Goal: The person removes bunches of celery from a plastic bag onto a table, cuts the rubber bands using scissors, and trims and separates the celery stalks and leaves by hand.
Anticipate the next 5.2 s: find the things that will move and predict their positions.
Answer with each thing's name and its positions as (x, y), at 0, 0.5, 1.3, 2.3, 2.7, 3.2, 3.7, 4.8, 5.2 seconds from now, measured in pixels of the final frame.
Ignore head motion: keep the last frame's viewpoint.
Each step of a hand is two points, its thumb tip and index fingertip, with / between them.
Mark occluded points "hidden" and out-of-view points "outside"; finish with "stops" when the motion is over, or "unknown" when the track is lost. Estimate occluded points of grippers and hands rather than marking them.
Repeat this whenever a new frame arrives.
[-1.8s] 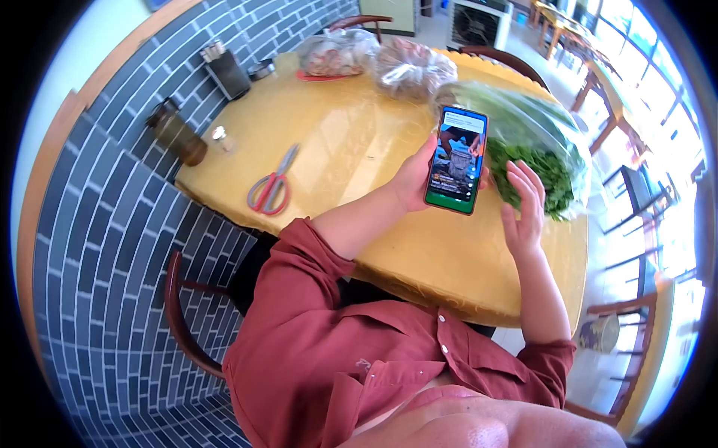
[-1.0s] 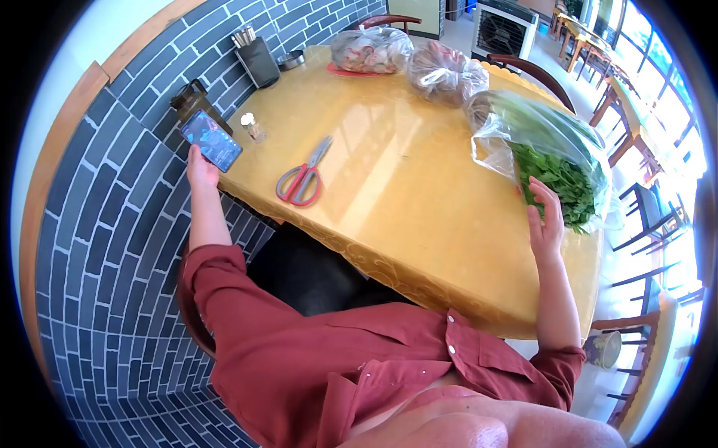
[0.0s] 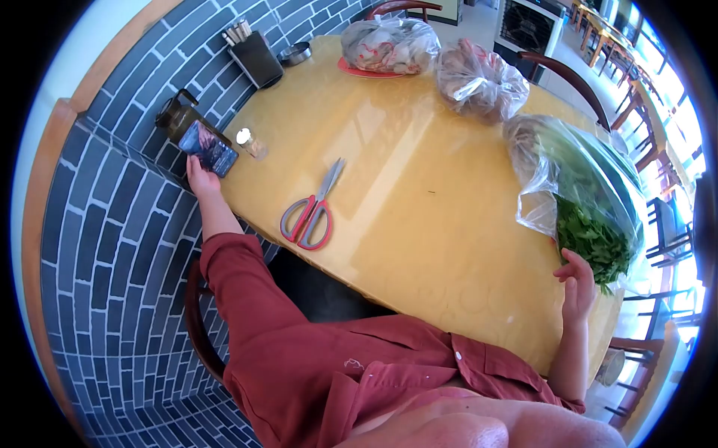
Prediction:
smartphone: (209, 148) (225, 155) (204, 164) stops
large clear plastic bag: (572, 179) (572, 179) (583, 190) (585, 249) (604, 225) (608, 221) (581, 203) (587, 198) (576, 175)
celery bunch banded near the leaves: (589, 224) (589, 224) (589, 224) (582, 261) (595, 243) (592, 231) (573, 215) (551, 217) (537, 186)
celery bunch banded near the roots: (583, 162) (583, 162) (583, 162) (574, 213) (596, 188) (601, 174) (577, 150) (522, 170) (493, 132)
left hand: (192, 155)/(193, 146) (207, 124)/(201, 114) (521, 187)/(526, 160) (565, 284)/(561, 248) (543, 278)/(547, 255) (554, 253)/(542, 259) (528, 171)/(520, 188) unknown
right hand: (570, 275)/(571, 252) (558, 279)/(563, 265) (588, 216)/(589, 204) (599, 243)/(573, 244) (634, 262)/(615, 230) (650, 256)/(647, 211) (622, 237)/(612, 198) (587, 231)/(557, 163) (547, 209)/(534, 170)

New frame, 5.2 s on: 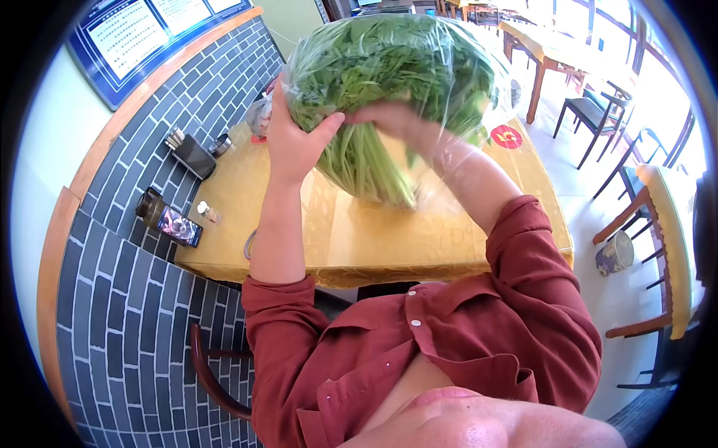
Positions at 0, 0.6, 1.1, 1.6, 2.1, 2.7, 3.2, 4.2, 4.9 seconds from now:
large clear plastic bag: (393, 106) (392, 99) (367, 106) (374, 180) (375, 172) (359, 186) (360, 198) (370, 194) (352, 188)
celery bunch banded near the leaves: (370, 129) (397, 99) (423, 95) (423, 126) (409, 127) (390, 132) (378, 131) (487, 52) (416, 143)
celery bunch banded near the roots: (325, 118) (305, 116) (277, 117) (368, 189) (351, 180) (324, 183) (326, 202) (327, 212) (327, 212)
left hand: (338, 117)/(292, 74) (316, 95)/(287, 73) (276, 84)/(258, 71) (412, 82)/(443, 64) (369, 29)/(421, 8) (317, 21)/(327, 24) (279, 69)/(283, 68) (241, 130)/(242, 118) (253, 159)/(250, 151)
right hand: (345, 123)/(339, 115) (400, 69)/(399, 42) (402, 81)/(396, 58) (338, 90)/(332, 81) (386, 97)/(376, 85) (335, 155)/(332, 131) (344, 144)/(350, 111) outside (396, 140)/(397, 132)

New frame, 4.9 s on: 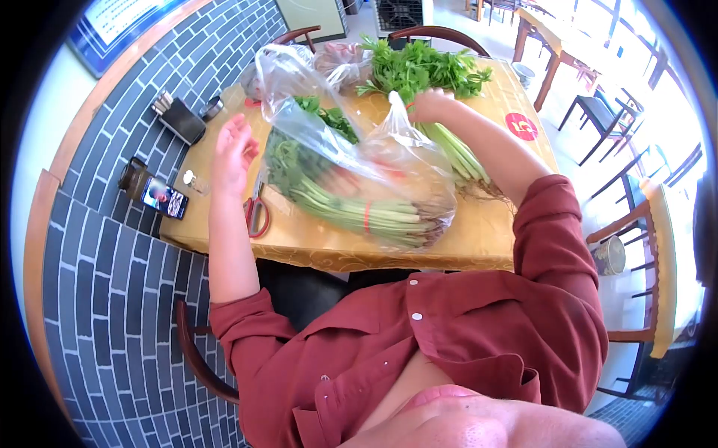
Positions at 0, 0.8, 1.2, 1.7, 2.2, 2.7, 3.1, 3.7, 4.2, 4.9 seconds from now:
large clear plastic bag: (353, 162) (351, 172) (387, 126) (447, 91) (482, 120) (405, 111) (430, 56) (440, 18) (438, 24) (420, 28)
celery bunch banded near the leaves: (432, 123) (413, 131) stops
celery bunch banded near the roots: (325, 199) (337, 193) (326, 164) (384, 51) (435, 36) (390, 90) (395, 29) outside outside (440, 52)
left hand: (245, 128)/(242, 118) (267, 147)/(268, 146) (278, 55)/(280, 58) (339, 90)/(321, 57) (349, 109)/(354, 117) (267, 62)/(278, 67) (253, 34)/(240, 32) (351, 102)/(324, 85) (335, 92)/(336, 86) (340, 64)/(330, 36)
right hand: (406, 115)/(408, 107) (339, 202)/(338, 186) (329, 140)/(314, 143) outside outside (383, 71)/(370, 52) outside outside outside (429, 16)/(421, 14)

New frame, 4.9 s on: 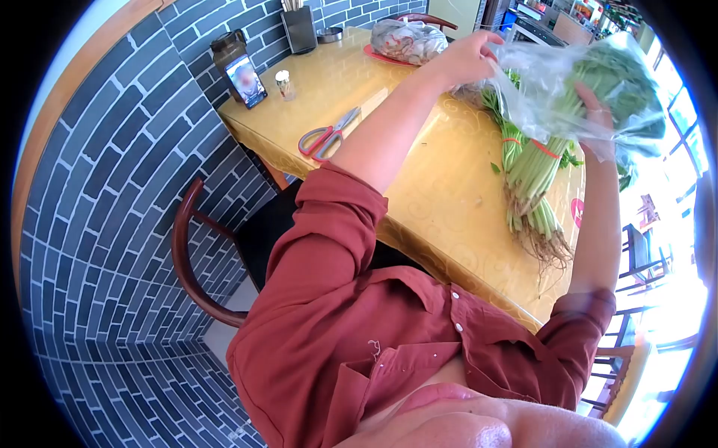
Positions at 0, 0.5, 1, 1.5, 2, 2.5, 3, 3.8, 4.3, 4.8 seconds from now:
large clear plastic bag: (572, 92) (522, 78) (473, 96) (353, 84) (396, 107) (330, 112) (349, 110) (340, 109) stops
celery bunch banded near the leaves: (512, 146) (512, 146) (512, 146) (512, 146) (512, 146) (512, 146) (512, 146) (512, 146) (538, 166) (597, 160)
celery bunch banded near the roots: (572, 118) (528, 111) (524, 142) (533, 179) (532, 192) (559, 186) (573, 123) (506, 73) (503, 58) (500, 21)
left hand: (497, 73)/(500, 46) (482, 10)/outside (387, 14)/(390, 12) outside (399, 51)/(419, 29) (308, 63)/(322, 56) (389, 80)/(409, 61) (512, 95)/(512, 85) (510, 73)/(504, 70) (512, 36)/(503, 32)
right hand: (578, 87)/(571, 80) (520, 99)/(506, 79) (508, 156)/(510, 116) (544, 204)/(532, 162) (546, 214)/(522, 177) (574, 215)/(556, 182) (555, 85)/(554, 91) (512, 158)/(525, 130) (531, 178)/(543, 157) (597, 150)/(607, 140)

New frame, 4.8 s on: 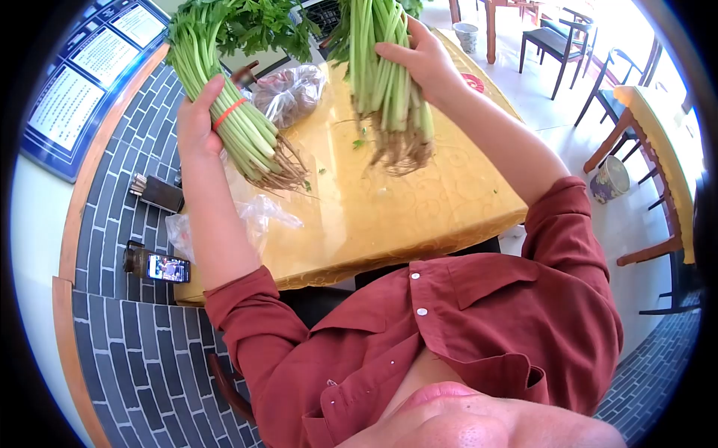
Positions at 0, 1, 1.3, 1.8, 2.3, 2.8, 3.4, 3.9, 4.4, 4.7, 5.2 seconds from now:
large clear plastic bag: (241, 222) (241, 222) (241, 222) (241, 222) (241, 222) (241, 222) (211, 245) stops
celery bunch banded near the leaves: (379, 56) (358, 153) stops
celery bunch banded near the roots: (208, 78) (368, 129) (366, 138) (356, 134) stops
red and grey scissors: (238, 258) (238, 258) (238, 258) (238, 258) (238, 258) (238, 258) (238, 258) (234, 238) (246, 225) (243, 222) (247, 218)
left hand: (220, 79)/(221, 78) (365, 151)/(355, 127) (366, 150)/(363, 134) (356, 153)/(349, 132) (344, 142)/(341, 117) (278, 215)/(273, 193) (261, 259)/(260, 246) (252, 257)/(244, 237) (225, 253)/(219, 243) stops
right hand: (377, 45)/(383, 22) (382, 152)/(375, 154) (385, 150)/(380, 151) (402, 132)/(404, 129) (405, 129)/(405, 130) (400, 132)/(399, 137) (394, 132)/(394, 139) (395, 136)/(394, 142) (370, 185)/(367, 186) (310, 201)/(306, 198) (281, 215)/(273, 203)

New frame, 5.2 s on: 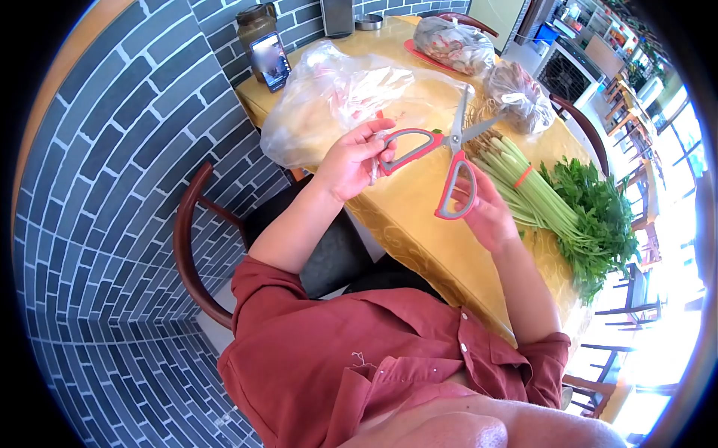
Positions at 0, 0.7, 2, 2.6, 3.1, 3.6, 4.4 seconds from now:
red and grey scissors: (449, 151) (487, 201) (571, 299) (561, 282) (572, 243) (573, 235) (568, 229)
left hand: (381, 140)/(392, 125) (413, 177)/(433, 162) (513, 187)/(545, 169) (547, 197)/(541, 182) (540, 183)/(529, 183) (542, 188)/(531, 186) (543, 194)/(531, 186)
right hand: (477, 193)/(464, 166) (479, 209)/(472, 172) (552, 307)/(562, 284) (544, 294)/(555, 268) (557, 256)/(564, 234) (567, 245)/(568, 221) (561, 238)/(558, 218)

